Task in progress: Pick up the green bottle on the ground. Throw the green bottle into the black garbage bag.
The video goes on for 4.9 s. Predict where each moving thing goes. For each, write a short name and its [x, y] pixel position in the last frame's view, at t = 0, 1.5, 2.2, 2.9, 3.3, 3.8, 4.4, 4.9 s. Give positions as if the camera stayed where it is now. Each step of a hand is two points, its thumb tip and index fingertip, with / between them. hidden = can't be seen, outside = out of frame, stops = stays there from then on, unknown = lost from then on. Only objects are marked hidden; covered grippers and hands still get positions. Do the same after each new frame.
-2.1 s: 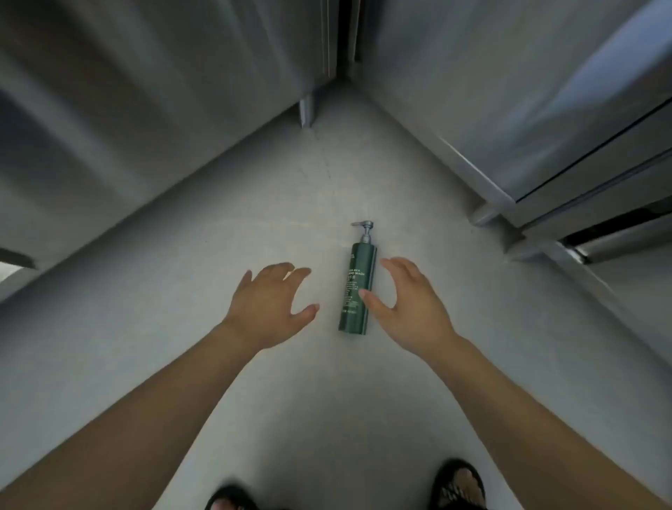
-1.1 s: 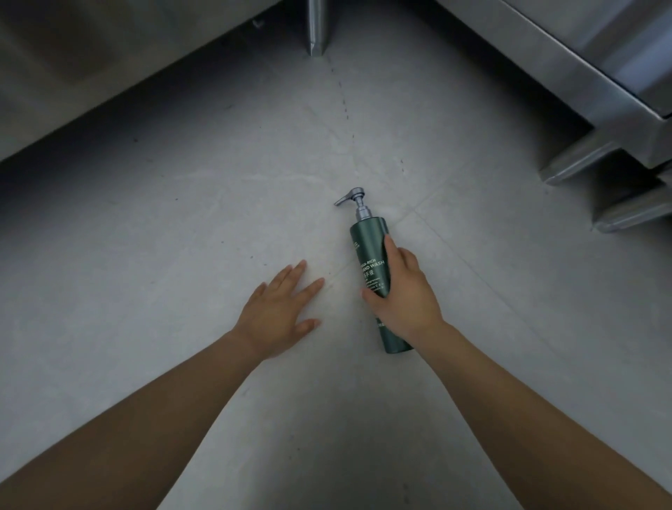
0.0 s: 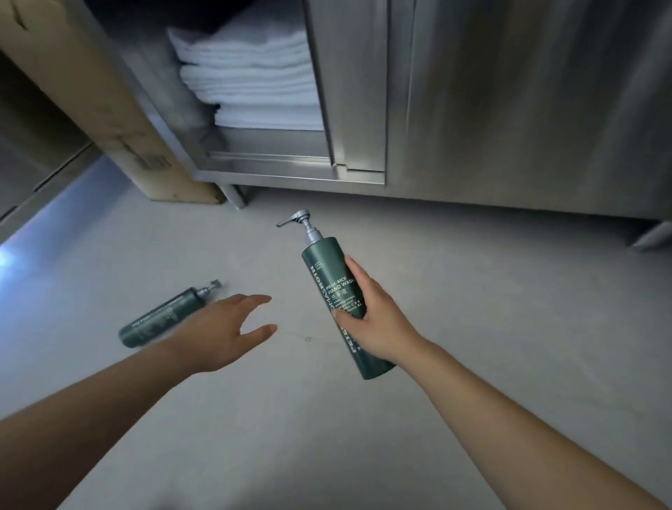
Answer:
green pump bottle: [346, 305] [211, 324] [220, 323] hidden hidden hidden hidden hidden
green pump bottle: [165, 317] [148, 312] [153, 335] hidden hidden hidden hidden hidden
left hand: [274, 326]/[271, 295] [175, 320]/[179, 292] [174, 326]/[164, 302] unknown
right hand: [333, 309]/[346, 252] [200, 326]/[214, 290] [208, 327]/[220, 289] unknown

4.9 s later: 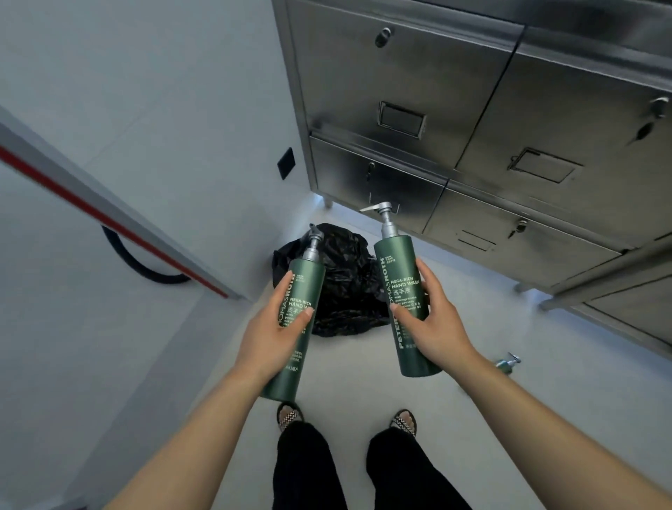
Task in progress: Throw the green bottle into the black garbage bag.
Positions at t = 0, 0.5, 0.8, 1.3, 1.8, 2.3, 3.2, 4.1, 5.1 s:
green pump bottle: [406, 304] [380, 318] [372, 319] [371, 313] [380, 286] [378, 289] [380, 294] [386, 310] [383, 297]
green pump bottle: [294, 327] [300, 320] [314, 313] [315, 282] [311, 297] [324, 293] [328, 299] stops
left hand: [310, 308]/[292, 267] [312, 303]/[305, 278] [327, 310]/[321, 290] [327, 288]/[321, 271] [324, 301]/[319, 284] [336, 301]/[335, 283] [334, 289]/[336, 273] [346, 310]/[345, 296] [359, 335]/[361, 326]
right hand: [392, 306]/[414, 258] [366, 315]/[380, 286] [361, 323]/[370, 300] [361, 319]/[363, 298] [368, 289]/[379, 273] [367, 294]/[376, 275] [370, 299]/[380, 280] [375, 313]/[385, 296] [377, 306]/[387, 286]

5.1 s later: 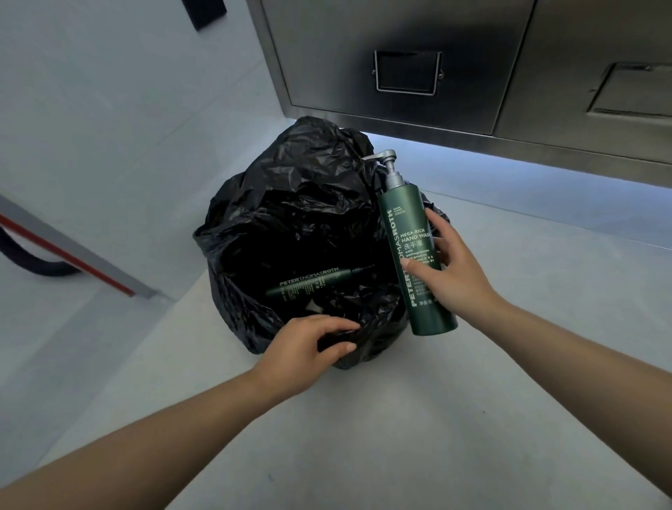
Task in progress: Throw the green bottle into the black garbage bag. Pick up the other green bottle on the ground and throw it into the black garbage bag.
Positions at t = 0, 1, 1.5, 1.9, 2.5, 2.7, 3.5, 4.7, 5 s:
green pump bottle: [417, 258] [408, 261] [368, 267] [335, 259] [359, 280] stops
black garbage bag: [310, 247] [319, 254] [335, 259] [338, 263] [307, 263] stops
left hand: [354, 344]/[359, 321] [282, 204]/[284, 186] [265, 176]/[267, 171] [262, 191]/[263, 185] [328, 185]/[328, 161] [439, 230]/[434, 204] [600, 419]/[590, 375] [573, 211]/[524, 171] outside/[372, 12]
right hand: [402, 259]/[424, 206] [383, 268]/[388, 204] [353, 281]/[338, 227] [336, 266]/[325, 233] [439, 259]/[448, 228] [576, 316]/[594, 285] outside outside outside

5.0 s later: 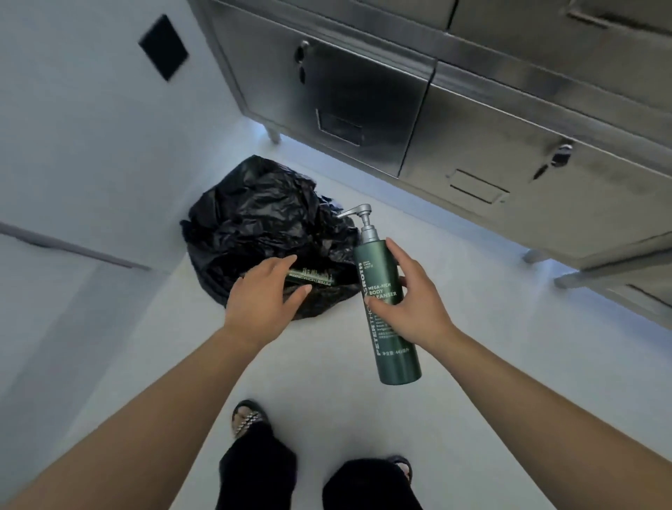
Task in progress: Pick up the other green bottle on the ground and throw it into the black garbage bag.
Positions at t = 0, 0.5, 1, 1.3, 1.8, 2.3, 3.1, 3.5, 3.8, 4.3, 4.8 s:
green pump bottle: [386, 309] [331, 247] [315, 259] [315, 265] [313, 256] [320, 244] [327, 228] [322, 238] [308, 253] [313, 271] [313, 271]
black garbage bag: [269, 237] [269, 237] [269, 237] [282, 240] [283, 232] [284, 226] [286, 228] [287, 236] [292, 236] [296, 242] [292, 255]
left hand: [308, 281]/[292, 251] [240, 256]/[224, 239] [272, 284]/[256, 278] [281, 289]/[266, 280] [295, 298]/[286, 286] [292, 320]/[284, 311] [297, 303]/[292, 292] [286, 291]/[279, 280] [270, 278]/[259, 268] [264, 270]/[251, 260] [268, 250]/[254, 238]
right hand: [367, 299]/[388, 236] [304, 245]/[300, 184] [300, 265]/[279, 230] [302, 272]/[283, 246] [301, 266]/[287, 238] [306, 254]/[295, 226] [313, 241]/[300, 214] [309, 250]/[295, 223] [302, 269]/[285, 243] [291, 231]/[278, 212] [302, 185]/[301, 185]

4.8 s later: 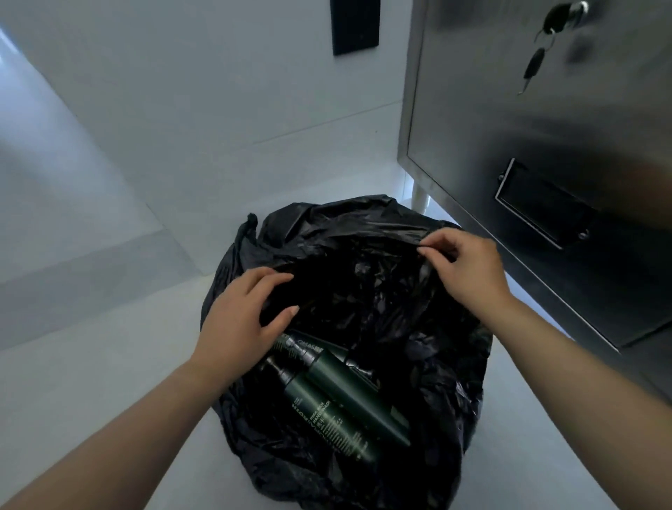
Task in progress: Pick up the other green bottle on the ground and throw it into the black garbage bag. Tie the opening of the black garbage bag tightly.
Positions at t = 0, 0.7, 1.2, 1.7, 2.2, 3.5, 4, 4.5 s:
black garbage bag: [349, 352] [316, 348] [293, 359] [334, 366] [299, 439] [289, 431] [254, 449] [288, 400]
left hand: [294, 309]/[288, 278] [310, 289]/[313, 269] [296, 317]/[301, 259] [255, 373]/[259, 318] [333, 490]/[365, 378] [327, 375]/[316, 374] [309, 359]/[322, 356] [255, 315]/[257, 310]
right hand: [418, 248]/[417, 246] [438, 263]/[437, 261] [360, 397]/[374, 361] [412, 379]/[410, 377] [466, 373]/[457, 394] [509, 399]/[517, 373] [253, 443]/[315, 330] [332, 345]/[354, 324]

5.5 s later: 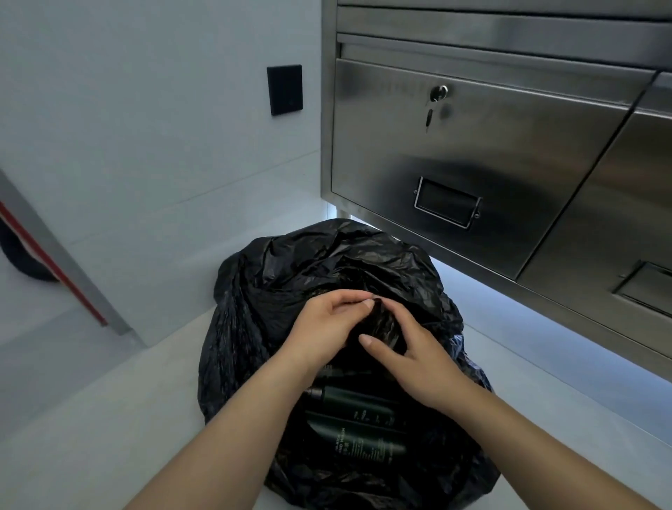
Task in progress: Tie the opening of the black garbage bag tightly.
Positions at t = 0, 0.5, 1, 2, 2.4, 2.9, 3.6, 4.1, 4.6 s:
black garbage bag: [342, 368] [345, 362] [329, 347] [509, 356] [465, 414] [447, 409] [423, 400] [445, 418] [428, 419]
left hand: [369, 303]/[379, 297] [280, 284]/[286, 290] [258, 277]/[239, 258] [444, 127]/outside [484, 293]/[448, 217] [494, 311]/[492, 289] [464, 296]/[452, 261] [506, 310]/[535, 269] [468, 312]/[471, 275]
right hand: [359, 339]/[366, 292] [347, 328]/[356, 298] [353, 338]/[359, 300] outside [564, 313]/[594, 286] [550, 336]/[543, 266] [506, 323]/[512, 299] [512, 314]/[520, 291] [484, 387]/[501, 295]

